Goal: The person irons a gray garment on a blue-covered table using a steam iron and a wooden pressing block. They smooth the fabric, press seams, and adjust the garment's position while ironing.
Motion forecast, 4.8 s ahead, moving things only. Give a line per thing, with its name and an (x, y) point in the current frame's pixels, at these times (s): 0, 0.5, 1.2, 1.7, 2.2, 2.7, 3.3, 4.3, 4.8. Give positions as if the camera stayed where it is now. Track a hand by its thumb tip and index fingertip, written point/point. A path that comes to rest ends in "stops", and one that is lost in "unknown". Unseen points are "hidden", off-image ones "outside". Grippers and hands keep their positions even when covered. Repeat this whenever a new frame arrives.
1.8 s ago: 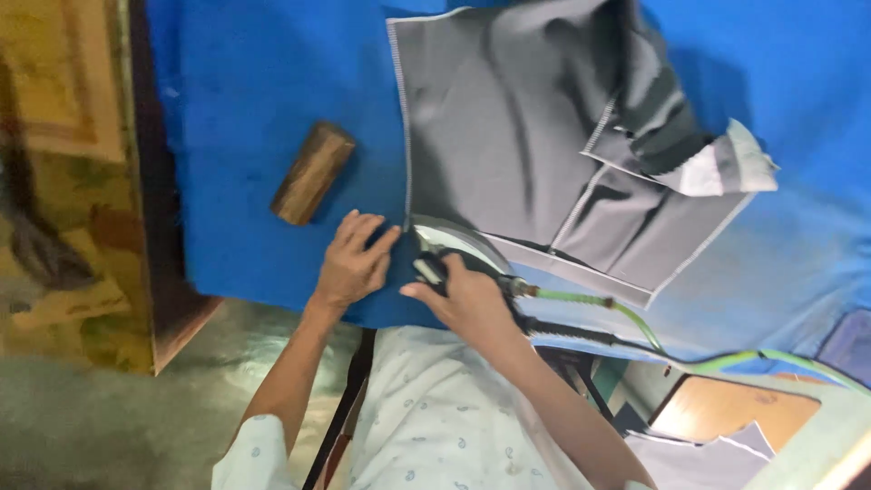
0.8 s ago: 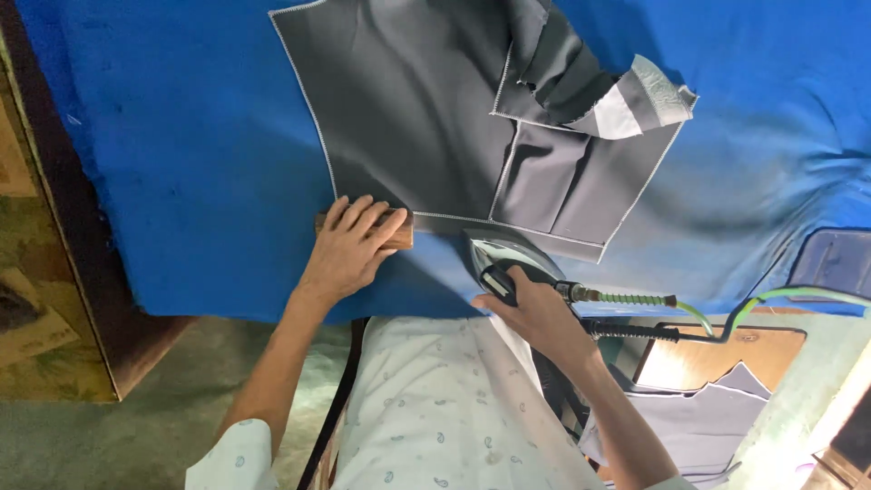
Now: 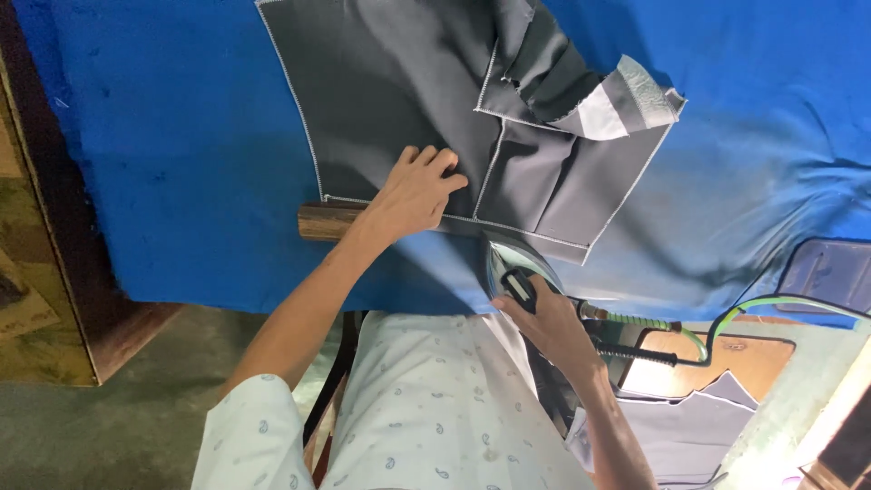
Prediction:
steam iron: (528, 280) (478, 266) (505, 270) (513, 276) (493, 268) (493, 267) (545, 291) (466, 275) (552, 322)
wooden pressing block: (343, 223) (347, 222) (376, 226) (358, 221) (358, 221) (365, 222) (409, 231) (348, 205) (417, 231)
left hand: (440, 190)/(458, 189) (397, 247)/(401, 216) (407, 237)/(427, 214) (446, 211)/(461, 208) (449, 189)/(459, 191) (396, 244)/(409, 203) (426, 249)/(452, 220) (380, 230)/(384, 191) (439, 249)/(456, 221)
right hand: (492, 305)/(522, 300) (429, 303)/(468, 284) (458, 298)/(500, 297) (471, 296)/(505, 297) (452, 300)/(484, 291) (467, 307)/(483, 288) (510, 326)/(541, 318) (420, 294)/(455, 291) (536, 321)/(549, 332)

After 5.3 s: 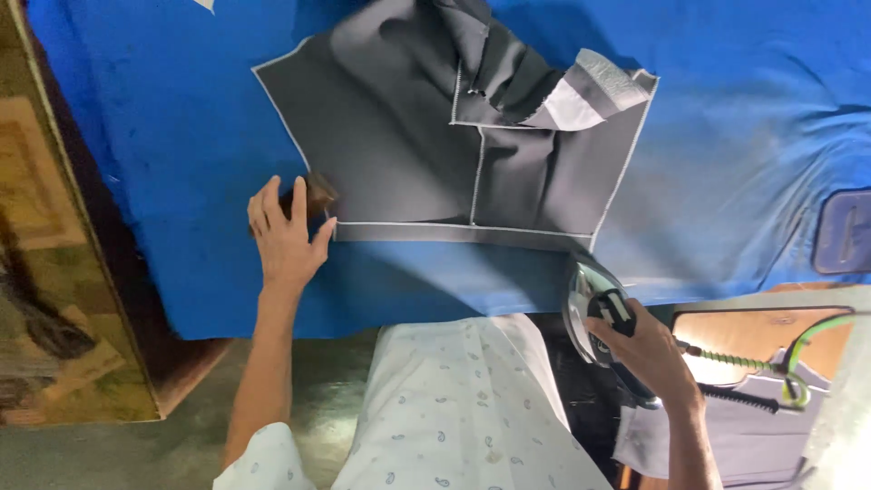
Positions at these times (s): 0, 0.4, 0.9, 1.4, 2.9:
steam iron: (604, 317) (486, 281) (449, 265) (439, 265) (502, 300)
wooden pressing block: (305, 201) (247, 204) (247, 204) (247, 204) (384, 240)
left hand: (335, 219)/(309, 183) (407, 251)/(423, 234) (341, 252)/(345, 232) (359, 257)/(363, 233) (399, 258)/(400, 224)
right hand: (583, 320)/(608, 330) (455, 307)/(487, 296) (410, 281)/(444, 284) (412, 281)/(436, 274) (476, 313)/(491, 305)

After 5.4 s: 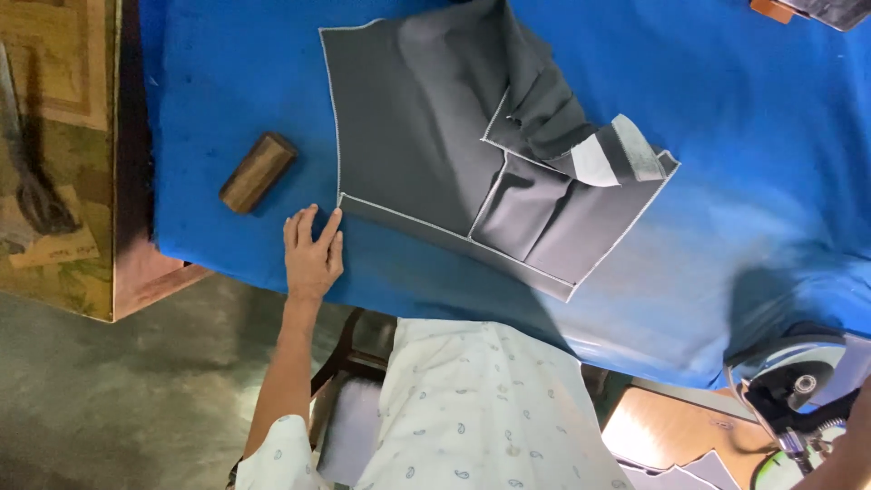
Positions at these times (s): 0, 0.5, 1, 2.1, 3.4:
steam iron: hidden hidden (698, 363) (402, 239) (337, 211)
left hand: (336, 233)/(341, 212) (364, 236)/(377, 214) (348, 237)/(354, 213) (344, 227)/(360, 213) (284, 164)/(246, 127)

